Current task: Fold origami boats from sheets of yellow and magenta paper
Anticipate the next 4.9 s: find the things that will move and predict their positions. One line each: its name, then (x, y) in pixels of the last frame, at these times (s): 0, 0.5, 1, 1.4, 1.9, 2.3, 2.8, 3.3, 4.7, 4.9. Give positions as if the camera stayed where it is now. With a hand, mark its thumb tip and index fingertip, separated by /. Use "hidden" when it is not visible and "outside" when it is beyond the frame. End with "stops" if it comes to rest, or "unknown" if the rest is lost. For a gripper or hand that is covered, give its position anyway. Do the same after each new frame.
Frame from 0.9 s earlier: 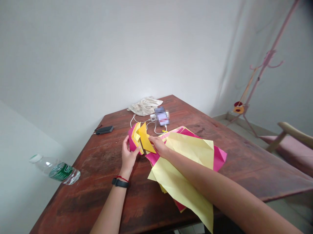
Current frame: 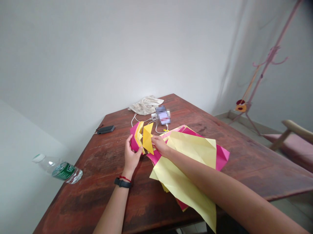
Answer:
stack of magenta and yellow paper boats: (135, 137) (136, 137) (136, 137) (138, 138) (138, 138) (125, 144) (119, 151) stops
golden yellow paper boat: (148, 138) (148, 137) (149, 137) (148, 137) (144, 133) (128, 140) (120, 143) stops
creased pale yellow paper sheet: (188, 172) (188, 172) (188, 172) (188, 172) (188, 172) (188, 172) (188, 172) (186, 175) (184, 161) (177, 157)
left hand: (142, 147)/(132, 135) (142, 147)/(132, 135) (142, 147)/(133, 135) (144, 149)/(136, 135) (142, 146)/(136, 136) (127, 147)/(124, 140) (158, 157)/(163, 152) (165, 161)/(171, 152) (171, 158)/(175, 158) unknown

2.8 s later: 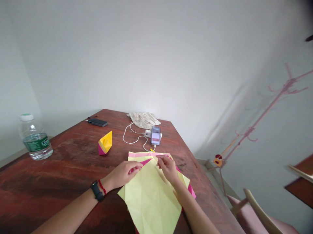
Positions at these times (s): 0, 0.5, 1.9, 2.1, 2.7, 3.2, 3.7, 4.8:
creased pale yellow paper sheet: (153, 192) (154, 199) (158, 184) (154, 178) (145, 162) (147, 148) (149, 146) (152, 159)
left hand: (138, 170)/(144, 167) (143, 176)/(151, 171) (150, 176)/(153, 177) unknown
right hand: (158, 158)/(155, 159) (153, 163)/(149, 164) (167, 155)/(162, 155) (170, 153)/(166, 151) (160, 159)/(161, 147) (163, 156)/(161, 158) (161, 157)/(156, 153) (164, 159)/(166, 158)

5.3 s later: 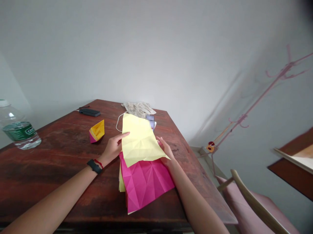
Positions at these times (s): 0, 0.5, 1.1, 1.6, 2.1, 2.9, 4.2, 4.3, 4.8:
creased pale yellow paper sheet: (140, 141) (142, 144) (137, 145) (142, 130) (141, 141) (141, 151) (145, 150) stops
right hand: (161, 138)/(155, 138) (156, 142)/(157, 141) (155, 143)/(155, 143) (164, 137)/(156, 139) (155, 144)/(158, 144) (150, 147)/(148, 148) stops

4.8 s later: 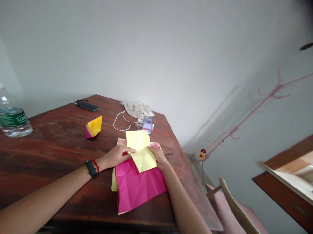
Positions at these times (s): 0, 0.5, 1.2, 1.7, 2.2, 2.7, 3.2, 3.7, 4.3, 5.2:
creased pale yellow paper sheet: (141, 150) (135, 137) (134, 135) (136, 134) (135, 135) (139, 138) (144, 137) (147, 139) (141, 144) (144, 142)
left hand: (134, 155)/(138, 153) (131, 146)/(132, 142) (133, 147)/(133, 140) (132, 146)/(134, 142) (132, 146)/(131, 145) (134, 151)/(137, 152) (134, 151)/(134, 136) (128, 150)/(134, 137) (129, 158)/(141, 154) (135, 151)/(131, 143)
right hand: (147, 147)/(145, 147) (156, 141)/(152, 141) (145, 149)/(143, 146) (145, 146)/(148, 147) (147, 145)/(161, 137) (140, 148)/(137, 152) (149, 143)/(145, 147) (151, 142)/(149, 140) (146, 146)/(146, 142) (145, 147)/(146, 139)

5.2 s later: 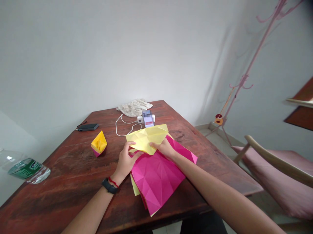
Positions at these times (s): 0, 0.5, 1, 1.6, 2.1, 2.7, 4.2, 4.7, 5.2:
creased pale yellow paper sheet: (148, 138) (145, 141) (146, 141) (146, 139) (145, 139) (141, 139) (139, 140) (145, 142) (146, 143)
left hand: (142, 152)/(136, 145) (139, 149)/(127, 139) (139, 151)/(132, 137) (145, 156)/(147, 153) (143, 153)/(144, 152) (141, 152)/(144, 150) (137, 149)/(141, 147) (134, 147)/(131, 138) (131, 145)/(129, 137)
right hand: (150, 144)/(149, 135) (146, 150)/(144, 143) (146, 150)/(145, 140) (146, 148)/(145, 140) (145, 151)/(143, 142) (143, 154)/(143, 153) (145, 149)/(145, 146) (155, 137)/(159, 130) (155, 137)/(161, 127)

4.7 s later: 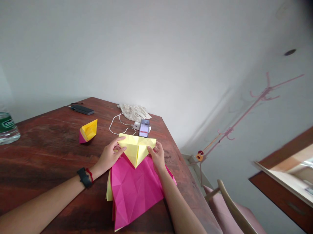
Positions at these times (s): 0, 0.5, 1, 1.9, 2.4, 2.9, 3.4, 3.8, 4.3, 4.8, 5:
left hand: (126, 148)/(126, 139) (124, 145)/(124, 136) (125, 147)/(127, 136) (126, 150)/(128, 137) (126, 154)/(131, 151) (121, 155)/(125, 156) (127, 157)/(124, 155) (127, 154)/(125, 154) (128, 160)/(141, 150) (132, 162)/(141, 151) (133, 164)/(141, 156)
right hand: (148, 147)/(153, 142) (148, 147)/(156, 140) (151, 147)/(156, 147) (148, 148)/(153, 142) (143, 151)/(158, 137) (140, 152)/(142, 144) (136, 155)/(137, 150) (134, 157)/(133, 152) (137, 154)/(138, 148) (138, 154)/(137, 148) (141, 152)/(137, 147)

